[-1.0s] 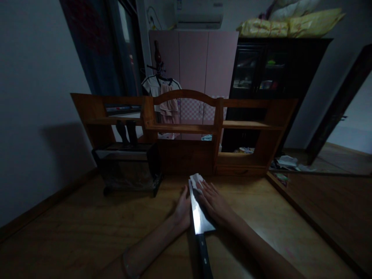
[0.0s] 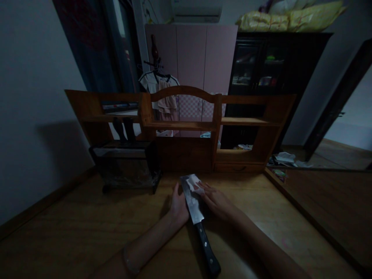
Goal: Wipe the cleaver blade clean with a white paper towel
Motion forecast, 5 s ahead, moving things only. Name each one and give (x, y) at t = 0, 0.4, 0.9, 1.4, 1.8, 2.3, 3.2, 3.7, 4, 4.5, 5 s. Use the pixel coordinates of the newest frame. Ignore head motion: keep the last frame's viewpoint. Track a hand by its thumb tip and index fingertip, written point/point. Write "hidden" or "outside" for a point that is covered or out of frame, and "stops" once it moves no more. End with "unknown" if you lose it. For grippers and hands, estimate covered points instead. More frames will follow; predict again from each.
steel cleaver with black handle: (196, 215) (192, 211) (192, 207) (191, 207) (191, 207) (192, 209) (193, 208) (191, 209) (191, 211) (192, 210) (194, 209)
white paper towel: (195, 184) (190, 185) (194, 188) (201, 177) (195, 184) (188, 196) (207, 178) (196, 185) (187, 190) (194, 188) (199, 179)
right hand: (201, 194)/(193, 187) (197, 200)/(188, 189) (204, 195)/(195, 188) (207, 189)/(201, 179) (201, 197)/(193, 187) (197, 204)/(187, 200) (211, 186)/(206, 179) (200, 194)/(194, 184) (195, 203)/(185, 192) (200, 197)/(191, 189) (203, 191)/(198, 180)

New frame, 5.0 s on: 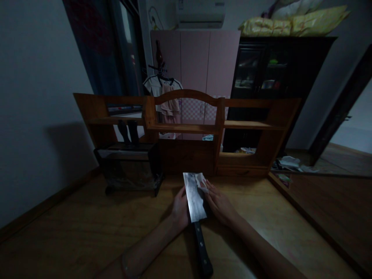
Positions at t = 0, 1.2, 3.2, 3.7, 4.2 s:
white paper towel: (202, 183) (193, 189) (195, 194) (194, 194) (194, 191)
right hand: (206, 195)/(200, 184) (199, 204)/(192, 192) unknown

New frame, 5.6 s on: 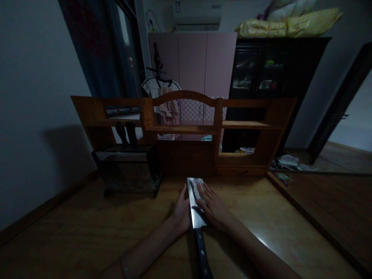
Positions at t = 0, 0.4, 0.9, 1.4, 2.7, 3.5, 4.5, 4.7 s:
white paper towel: (199, 189) (189, 199) (200, 192) (193, 196) stops
right hand: (198, 203)/(197, 185) (189, 221)/(188, 194) (198, 206)/(199, 185) (193, 212)/(191, 191) (193, 211)/(191, 191) (193, 211)/(191, 191) (195, 208)/(192, 190) (196, 208)/(192, 190)

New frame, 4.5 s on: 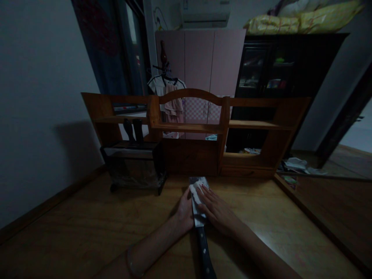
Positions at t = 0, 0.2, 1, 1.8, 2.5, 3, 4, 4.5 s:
white paper towel: (198, 195) (198, 195) hidden (197, 195) (201, 193) (203, 191) (195, 199) (189, 204)
left hand: (194, 187)/(207, 191) (195, 188)/(207, 191) (192, 186)/(206, 190) (197, 191)/(204, 192) (196, 188)/(205, 192) (196, 188)/(207, 191) (192, 186)/(203, 187) (189, 185)/(201, 186)

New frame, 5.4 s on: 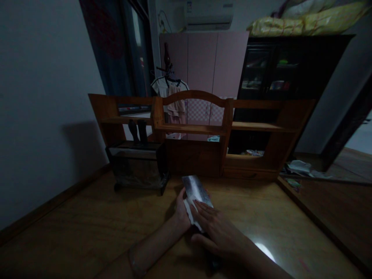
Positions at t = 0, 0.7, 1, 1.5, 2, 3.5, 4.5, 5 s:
white paper towel: (192, 213) (207, 201) (202, 202) (201, 210) (199, 199) (195, 202) (205, 200) (194, 206)
right hand: (194, 241)/(191, 207) (207, 210)/(212, 214) (204, 218)/(200, 213) (207, 211)/(202, 219) (206, 211)/(197, 201) (201, 218)/(194, 199) (207, 206)/(203, 207) (200, 219)/(191, 207)

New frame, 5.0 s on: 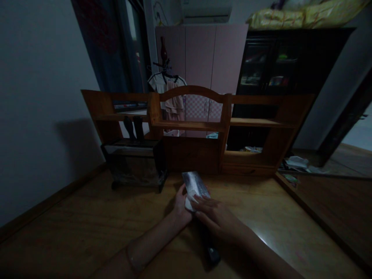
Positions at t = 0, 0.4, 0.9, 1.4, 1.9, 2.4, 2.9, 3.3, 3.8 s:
white paper towel: (192, 203) (203, 195) (195, 199) (199, 200) (200, 191) (194, 196) (196, 209) (200, 201) (193, 201)
right hand: (198, 215)/(189, 204) (205, 203)/(201, 202) (199, 211)/(193, 204) (205, 203)/(196, 194) (205, 199)/(198, 192) (202, 206)/(193, 196) (204, 207)/(191, 207) (209, 199)/(202, 206) (200, 209)/(192, 202)

